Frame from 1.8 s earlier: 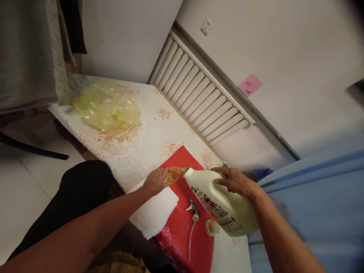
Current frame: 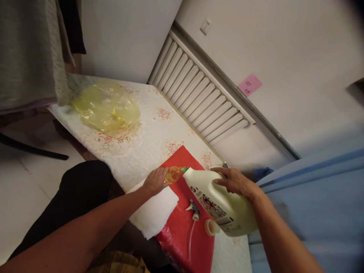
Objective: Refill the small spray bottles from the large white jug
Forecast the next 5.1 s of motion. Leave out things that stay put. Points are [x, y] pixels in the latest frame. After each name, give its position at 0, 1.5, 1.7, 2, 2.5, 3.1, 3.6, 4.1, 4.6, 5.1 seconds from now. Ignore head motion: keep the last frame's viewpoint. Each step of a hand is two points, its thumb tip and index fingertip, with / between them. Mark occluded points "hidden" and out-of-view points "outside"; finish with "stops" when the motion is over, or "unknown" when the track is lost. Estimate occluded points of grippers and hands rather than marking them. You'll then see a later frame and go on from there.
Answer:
large white jug with green spout: [221, 202] [210, 170] [207, 167] [205, 169] stops
trigger spray head with tube: [193, 208] [193, 208] [193, 208] [193, 208] [194, 206] [194, 206] [225, 179] [209, 166] [185, 167] [184, 170]
right hand: [216, 181]/[210, 172] [217, 174]/[221, 167] [212, 175]/[218, 168] [208, 176]/[213, 172] [200, 200]/[201, 194] [195, 211]/[196, 207] [220, 175]/[224, 170] [206, 162]/[211, 155] [187, 168]/[188, 159] [183, 170]/[186, 161]

